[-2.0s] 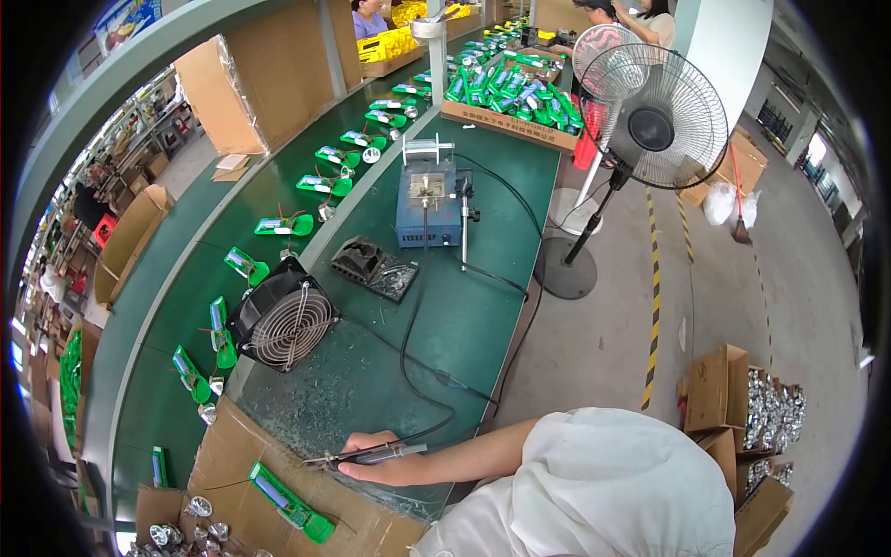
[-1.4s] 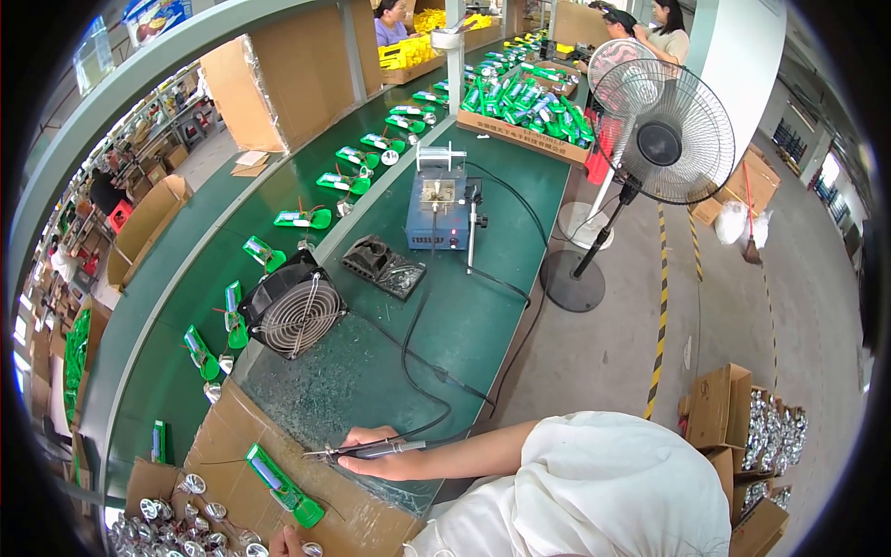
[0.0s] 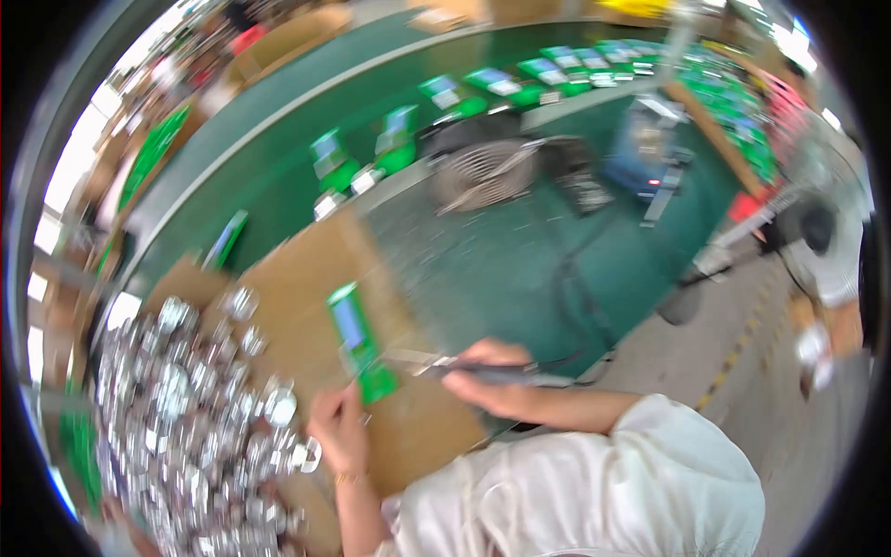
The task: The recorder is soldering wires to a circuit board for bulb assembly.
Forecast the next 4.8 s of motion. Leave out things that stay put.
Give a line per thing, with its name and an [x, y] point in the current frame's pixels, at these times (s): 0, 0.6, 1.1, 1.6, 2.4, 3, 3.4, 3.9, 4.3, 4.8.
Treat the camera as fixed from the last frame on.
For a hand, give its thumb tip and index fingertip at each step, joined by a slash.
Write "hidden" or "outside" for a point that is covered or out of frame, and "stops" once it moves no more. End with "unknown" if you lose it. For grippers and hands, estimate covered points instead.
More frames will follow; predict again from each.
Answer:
soldering iron: [487, 372] [486, 371] [489, 366] [482, 366] [492, 358] [512, 329] [522, 325] [511, 325] [510, 330] [489, 361]
green lamp housing with battery: [361, 343] [361, 343] [361, 343] [361, 343] [361, 343] [300, 207] [305, 195] stops
green lamp housing with battery: [226, 240] [226, 240] [226, 240] [226, 240] [226, 240] [226, 240] [242, 222] [355, 352] stops
silver reflector cup with wires: hidden [247, 309] [247, 309] [247, 309] [247, 309] [247, 309] [247, 309] [247, 309] [237, 308] [355, 434]
left hand: [354, 389]/[354, 396] [376, 385]/[373, 386] [377, 381]/[375, 385] [376, 381]/[375, 385] [373, 379]/[373, 386] [293, 230]/[283, 231] [254, 243]/[241, 224] [313, 335]/[279, 341] [235, 330]/[235, 339] [328, 388]/[349, 404]
right hand: [452, 380]/[457, 370] [449, 374]/[458, 367] [453, 366]/[462, 359] [444, 369]/[454, 361] [462, 354]/[469, 346] [480, 326]/[487, 321] [485, 328]/[491, 319] [478, 326]/[485, 318] [475, 329]/[482, 322] [456, 362]/[464, 353]

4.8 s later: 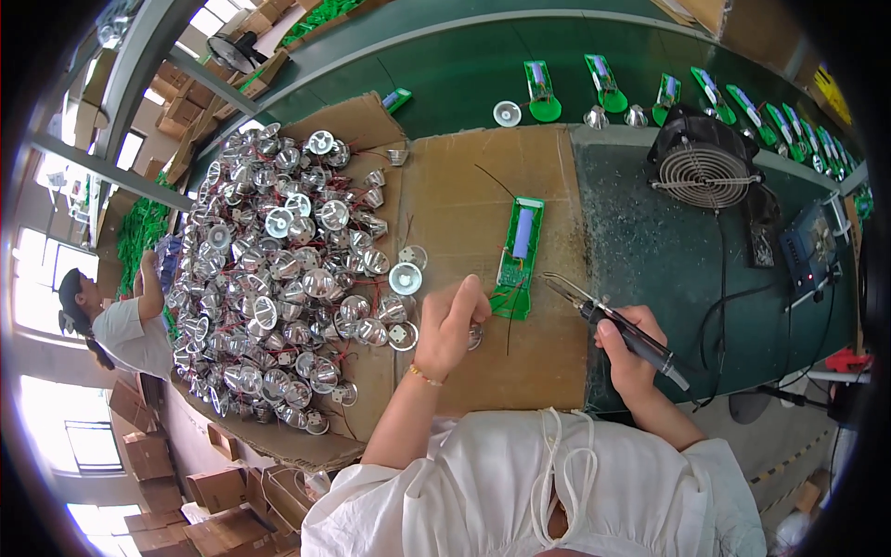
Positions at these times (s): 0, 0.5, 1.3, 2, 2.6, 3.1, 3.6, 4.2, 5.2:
soldering iron: [631, 337] [617, 338] [608, 329] [613, 332] [625, 334] [618, 338] [616, 343] [629, 340] [651, 335]
green lamp housing with battery: [518, 258] [518, 258] [518, 258] [518, 258] [518, 258] [518, 258] [518, 258] [518, 258] [508, 108]
silver reflector cup with wires: [473, 336] hidden hidden hidden hidden hidden hidden hidden [500, 163]
left hand: [474, 278]/[481, 304] [494, 291]/[489, 292] [499, 284]/[489, 291] [499, 285]/[491, 292] [501, 283]/[494, 285] [510, 295]/[503, 297] [512, 295]/[504, 297] [511, 293]/[504, 297] [484, 148]/[478, 149]
right hand: [603, 321]/[612, 317] [583, 325]/[595, 319] [577, 314]/[586, 315] [581, 317]/[590, 317] [597, 316]/[604, 315] [584, 323]/[595, 322] [583, 326]/[594, 324] [599, 323]/[608, 321] [617, 314]/[626, 314]

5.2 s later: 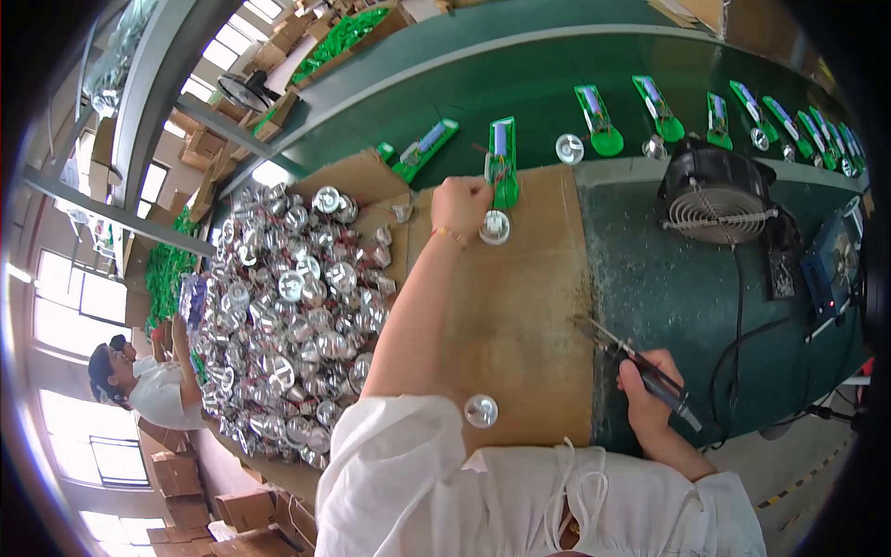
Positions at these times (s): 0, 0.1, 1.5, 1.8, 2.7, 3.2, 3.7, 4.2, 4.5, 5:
soldering iron: [657, 383] [645, 380] [653, 382] [637, 412] [632, 413] [636, 412] [621, 406] [625, 406] [639, 400] [656, 373]
green lamp housing with battery: [501, 163] [558, 121] stops
green lamp housing with battery: [425, 149] [413, 161] [527, 337] [527, 337] [527, 337] [527, 337] [527, 337] [527, 337] [530, 337] [501, 160]
silver reflector cup with wires: [494, 226] [497, 189] stops
silver reflector cup with wires: [480, 411] [480, 411] [478, 418] [494, 415] hidden hidden hidden [494, 419] [498, 420] [484, 226]
left hand: [489, 196]/[483, 196] [459, 141]/[447, 127] [489, 375]/[486, 373] [510, 375]/[509, 376] [524, 375]/[518, 376] [521, 385]/[513, 382] [520, 371]/[512, 377] [520, 368]/[511, 374] [512, 362]/[508, 369] [492, 185]/[489, 190]
right hand: [622, 363]/[633, 362] [614, 368]/[626, 365] [625, 359]/[631, 359] [605, 398]/[615, 394] [603, 398]/[612, 394] [603, 396]/[614, 392] [585, 390]/[596, 389] [597, 389]/[606, 386] [613, 383]/[622, 380] [629, 356]/[638, 358]

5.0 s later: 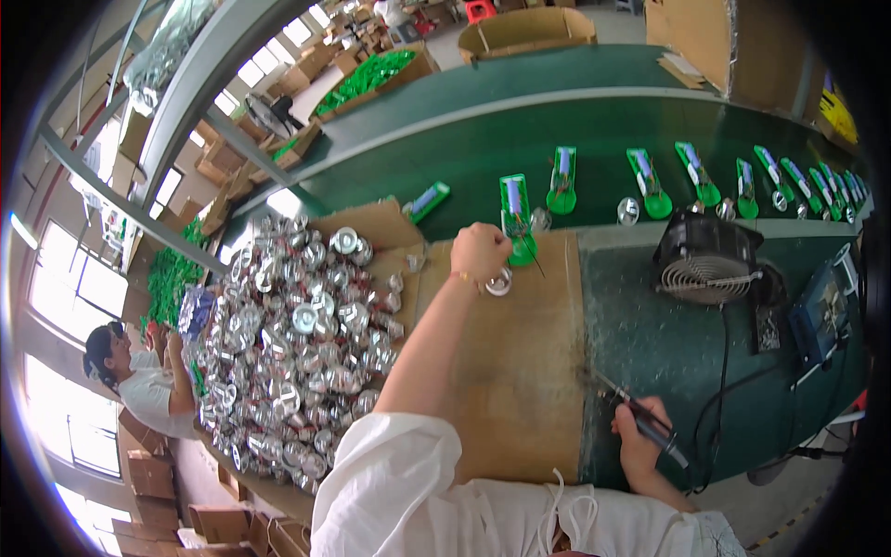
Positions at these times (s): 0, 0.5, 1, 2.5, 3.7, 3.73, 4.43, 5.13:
soldering iron: [646, 422] [642, 435] [647, 414] [655, 420] [610, 447] [611, 447] [624, 451] [613, 456]
green lamp housing with battery: [517, 220] [550, 180] stops
green lamp housing with battery: [426, 202] [444, 198] [521, 383] stops
silver reflector cup with wires: [497, 281] [522, 218] stops
silver reflector cup with wires: hidden hidden hidden hidden hidden hidden [475, 437] [492, 430]
left hand: [505, 242]/[502, 246] [441, 211]/[436, 178] [537, 368]/[508, 322] [453, 393]/[453, 391] [511, 411]/[503, 417] [511, 411]/[503, 417] [500, 427]/[496, 419] [513, 417]/[508, 419]
right hand: [621, 407]/[630, 409] [614, 415]/[623, 414] [623, 394]/[626, 398] [631, 399]/[634, 401] [575, 439]/[588, 433] [575, 438]/[588, 433] [596, 439]/[606, 434] [581, 444]/[592, 439]

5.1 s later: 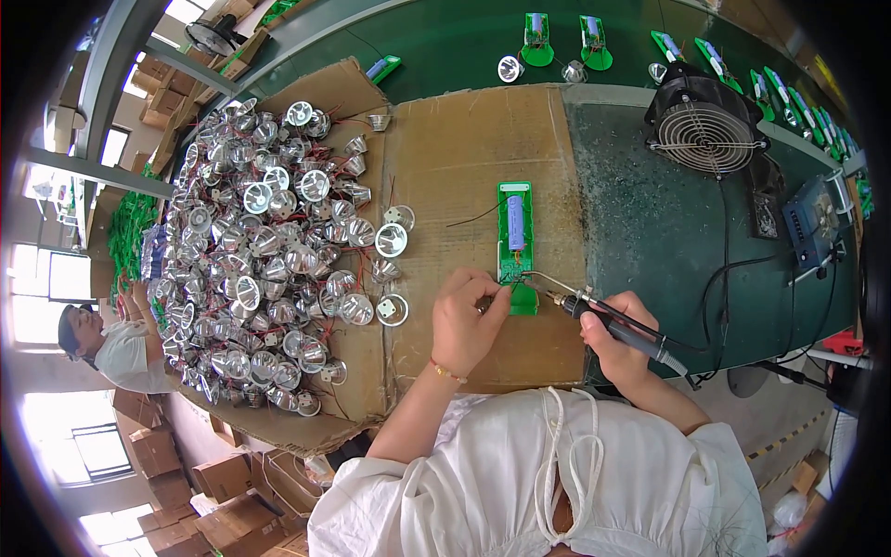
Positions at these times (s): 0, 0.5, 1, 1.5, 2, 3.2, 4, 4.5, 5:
soldering iron: [624, 330] [632, 322] [623, 294] [602, 299] [606, 301] [612, 287] [602, 333] [593, 319] [596, 319]
green lamp housing with battery: [517, 248] [517, 248] [469, 112] [483, 42] stops
green lamp housing with battery: [383, 68] [383, 68] [383, 68] [383, 68] [400, 54] [488, 248] stops
silver reflector cup with wires: [483, 302] [481, 302] [495, 177] [492, 73] stops
silver reflector cup with wires: [391, 240] [391, 240] hidden hidden hidden hidden [464, 334] [472, 327] [473, 326]
left hand: [504, 287]/[498, 290] [502, 287]/[497, 289] [446, 154]/[443, 162] [404, 56]/[391, 52] [387, 63]/[371, 37] [418, 275]/[409, 249] [472, 287]/[467, 290] [481, 281]/[476, 289] [480, 280]/[475, 289]
right hand: [587, 316]/[598, 311] [603, 307]/[612, 303] [602, 273]/[603, 271] [583, 277]/[585, 270] [582, 277]/[586, 270] [593, 265]/[596, 262] [564, 318]/[579, 312] [556, 303]/[569, 303] [558, 304]/[570, 304]

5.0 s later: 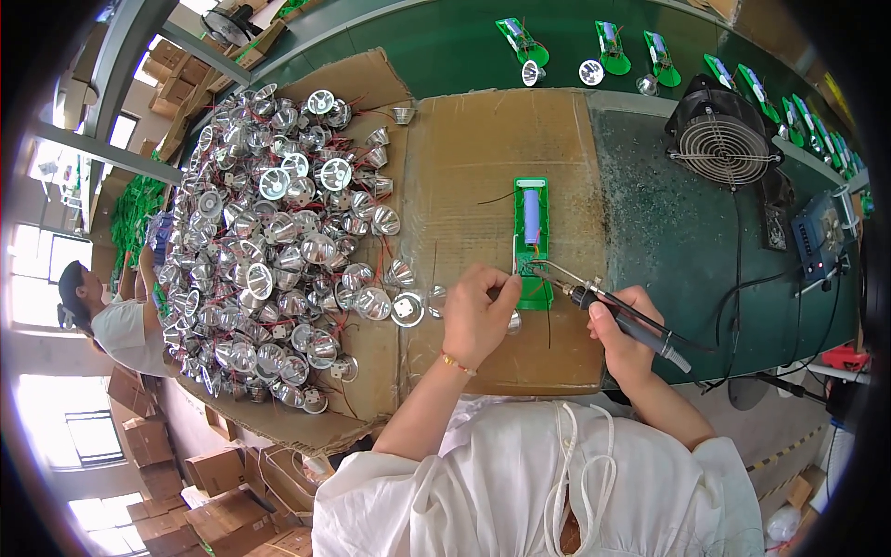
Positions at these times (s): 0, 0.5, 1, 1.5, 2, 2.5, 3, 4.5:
soldering iron: [629, 322] [628, 326] [635, 332] [696, 299] [636, 333] [637, 331] [636, 330] [677, 315]
green lamp housing with battery: [532, 244] [532, 244] [532, 244] [532, 244] [532, 244] [532, 244] [532, 244] [534, 100]
silver reflector cup with wires: [512, 323] [511, 322] [509, 323] hidden hidden hidden hidden [533, 170]
right hand: [594, 305]/[604, 306] [593, 310]/[605, 308] [603, 314]/[614, 311] [676, 282]/[684, 278] [601, 315]/[614, 314] [603, 313]/[615, 313] [603, 313]/[614, 312] [648, 291]/[654, 292]

